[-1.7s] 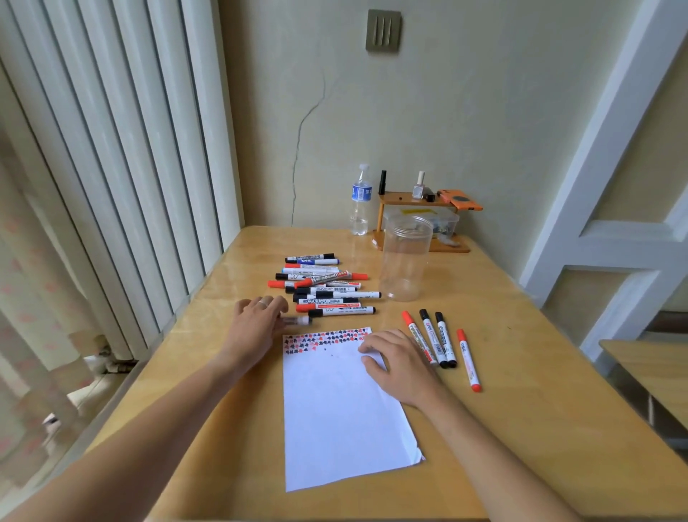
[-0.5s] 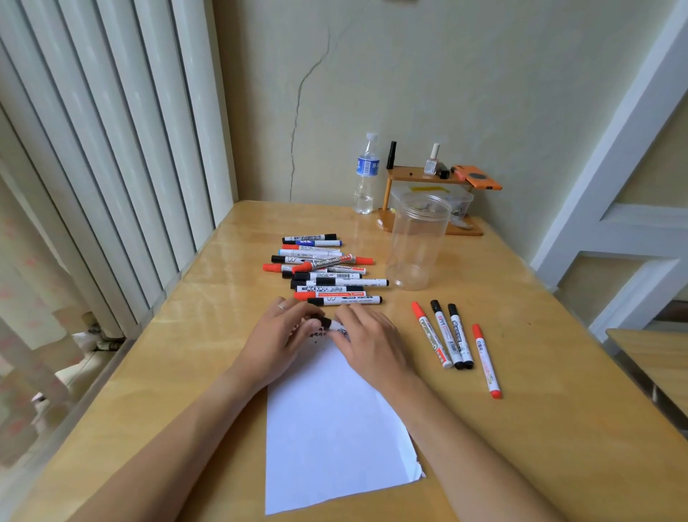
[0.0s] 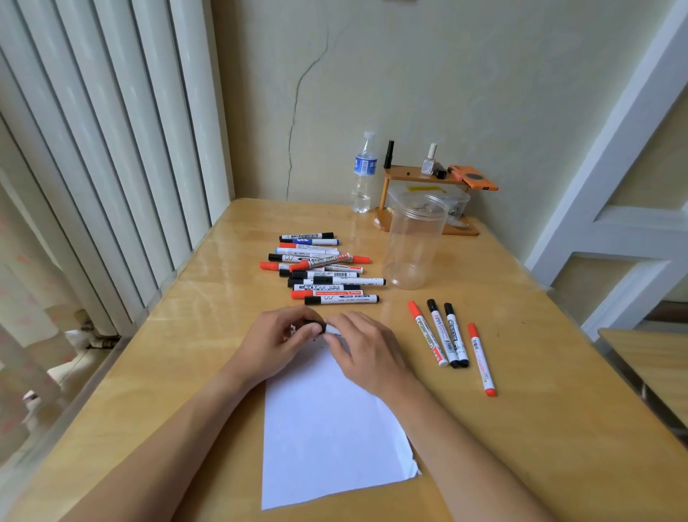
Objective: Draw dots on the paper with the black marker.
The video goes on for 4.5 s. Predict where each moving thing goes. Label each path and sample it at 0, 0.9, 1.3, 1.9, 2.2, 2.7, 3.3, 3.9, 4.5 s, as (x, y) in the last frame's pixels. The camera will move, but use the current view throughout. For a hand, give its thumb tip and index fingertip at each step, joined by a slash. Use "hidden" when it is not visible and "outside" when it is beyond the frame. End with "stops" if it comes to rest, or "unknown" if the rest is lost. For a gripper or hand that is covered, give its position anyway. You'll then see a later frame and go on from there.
black-capped white marker: (338, 330) (351, 330) (355, 318) (341, 308) (347, 314) (343, 315) (347, 315) (345, 317) (350, 314)
left hand: (318, 324)/(322, 328) (284, 316)/(286, 300) (308, 355)/(308, 326) (313, 354)/(307, 321) (312, 355)/(307, 321) (312, 354)/(306, 322) (311, 353)/(308, 321) (308, 354)/(307, 313) (278, 322)/(283, 295)
right hand: (331, 333)/(333, 327) (355, 312)/(334, 310) (334, 308)/(330, 311) (312, 317)/(322, 321) (319, 321)/(330, 329) (315, 325)/(325, 332) (319, 325)/(330, 331) stops

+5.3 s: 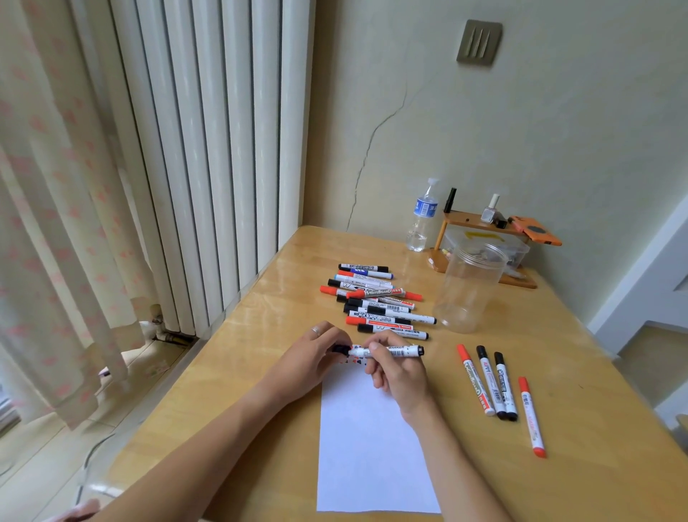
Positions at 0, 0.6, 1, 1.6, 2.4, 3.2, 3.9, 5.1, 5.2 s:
black-capped white marker: (383, 351) (366, 350) (367, 359) (410, 356) (457, 383) stops
black-capped white marker: (392, 332) (392, 332) (392, 332) (392, 332) (383, 332) (358, 355) (358, 359) (380, 367) (378, 367)
left hand: (341, 352)/(348, 345) (337, 347)/(342, 341) (343, 350)/(339, 352) (341, 348)/(339, 339) (334, 343)/(341, 336) (346, 352)/(345, 348) (347, 353)/(343, 356) (345, 349)/(334, 360) (341, 351)/(333, 361)
right hand: (372, 343)/(366, 349) (385, 348)/(383, 353) (362, 358)/(363, 351) (410, 359)/(415, 360) (406, 344)/(394, 334) (370, 360)/(366, 355) (355, 361)/(358, 359) (350, 350)/(360, 359) (346, 359)/(358, 363)

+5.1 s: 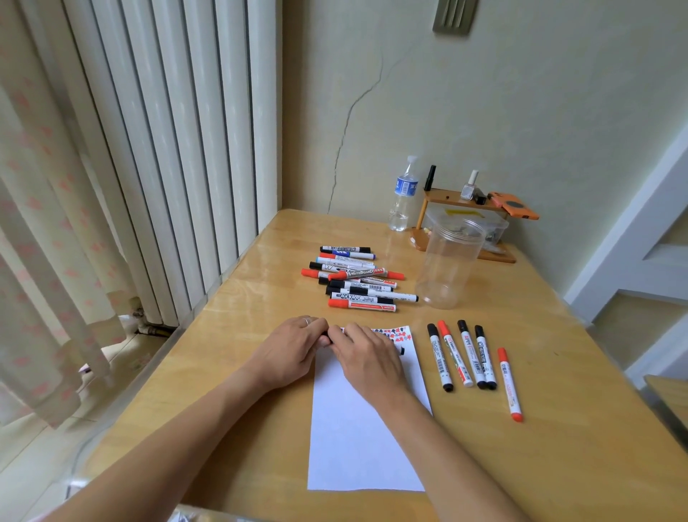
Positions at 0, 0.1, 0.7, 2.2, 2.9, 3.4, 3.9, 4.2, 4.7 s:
black-capped white marker: (360, 344) (358, 345) (365, 323) (400, 330) (395, 330) (395, 330) (396, 331) (396, 330) (402, 331)
left hand: (327, 330)/(317, 342) (323, 332)/(316, 343) (314, 327)/(315, 317) (335, 356)/(334, 316) (334, 357)/(332, 316) (335, 357)/(332, 316) (335, 357)/(332, 315) (335, 356)/(332, 315) (333, 348)/(329, 313)
right hand: (332, 331)/(343, 340) (329, 340)/(340, 343) (372, 335)/(369, 313) (369, 332)/(375, 339) (365, 336)/(369, 340) (365, 336)/(370, 342) (365, 336)/(370, 343) (367, 335)/(372, 341) (367, 330)/(375, 339)

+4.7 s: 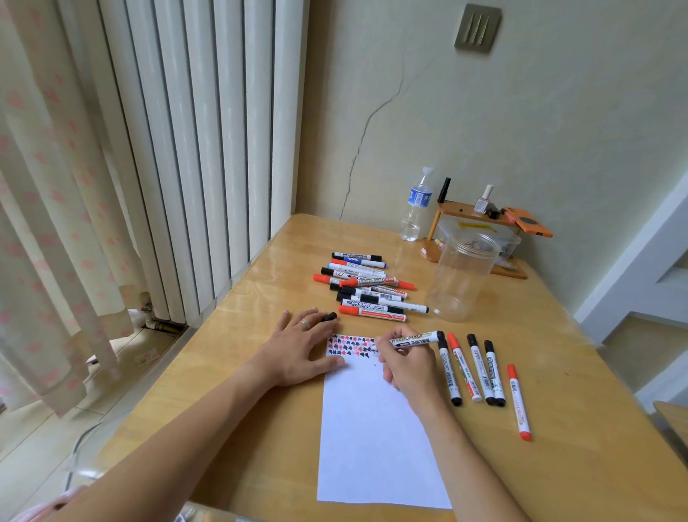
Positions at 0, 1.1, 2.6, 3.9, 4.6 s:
black-capped white marker: (413, 341) (367, 356) (351, 354) (450, 357) hidden
left hand: (343, 355)/(339, 320) (321, 333)/(327, 327) (334, 351)/(338, 342) (328, 333)/(333, 317) (329, 330)/(333, 317)
right hand: (378, 339)/(384, 348) (355, 352)/(354, 348) (349, 354)/(358, 361) (429, 342)/(427, 332) (421, 323)/(410, 308)

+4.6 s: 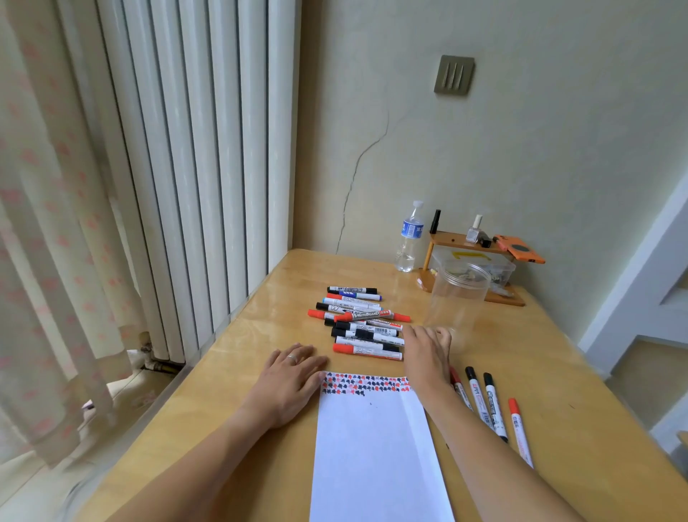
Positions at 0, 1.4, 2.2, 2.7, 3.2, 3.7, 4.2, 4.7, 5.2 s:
black-capped white marker: (387, 339) (355, 388) (398, 364) (401, 381) (401, 385) (398, 385) (401, 385) stops
left hand: (322, 368)/(327, 354) (324, 378)/(313, 387) (329, 381)/(331, 362) (330, 393)/(324, 374) (325, 390)/(325, 373) (326, 390)/(325, 373) (326, 389)/(325, 373) (315, 385)/(325, 373) (301, 370)/(323, 364)
right hand: (417, 357)/(405, 341) (325, 388)/(337, 388) (388, 364)/(387, 346) (379, 374)/(382, 376) (379, 381)/(388, 391) (374, 383)/(383, 390) (378, 385)/(384, 391) (377, 382)/(385, 391) (378, 374)/(389, 385)

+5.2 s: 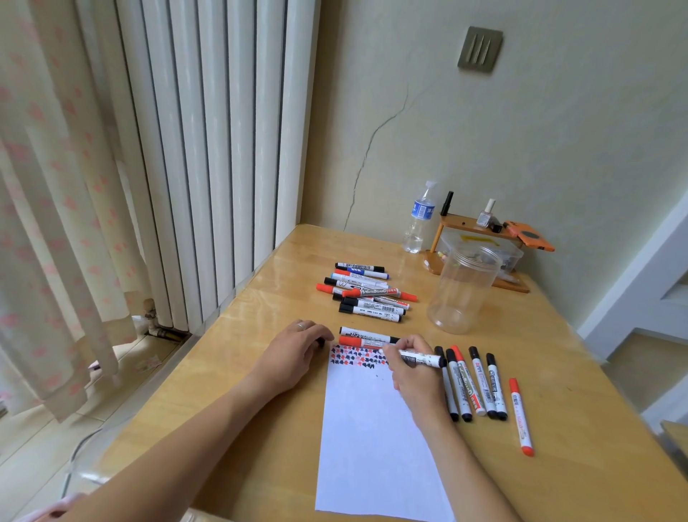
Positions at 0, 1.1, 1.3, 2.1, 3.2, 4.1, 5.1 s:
black-capped white marker: (414, 357) (369, 358) (369, 354) (366, 366) (430, 370) (442, 387) (442, 387)
red-capped white marker: (371, 343) (371, 343) (371, 343) (371, 343) (371, 343) (374, 349) (370, 360)
left hand: (310, 340)/(331, 336) (330, 354)/(342, 332) (334, 350)/(341, 339) (334, 355)/(338, 352) (326, 341)/(324, 317) (310, 343)/(316, 328) (345, 355)/(343, 358)
right hand: (386, 348)/(396, 359) (353, 354)/(361, 358) (374, 345)/(363, 347) (357, 368)/(361, 360) (428, 368)/(438, 370) (378, 352)/(383, 348) (351, 365)/(356, 362)

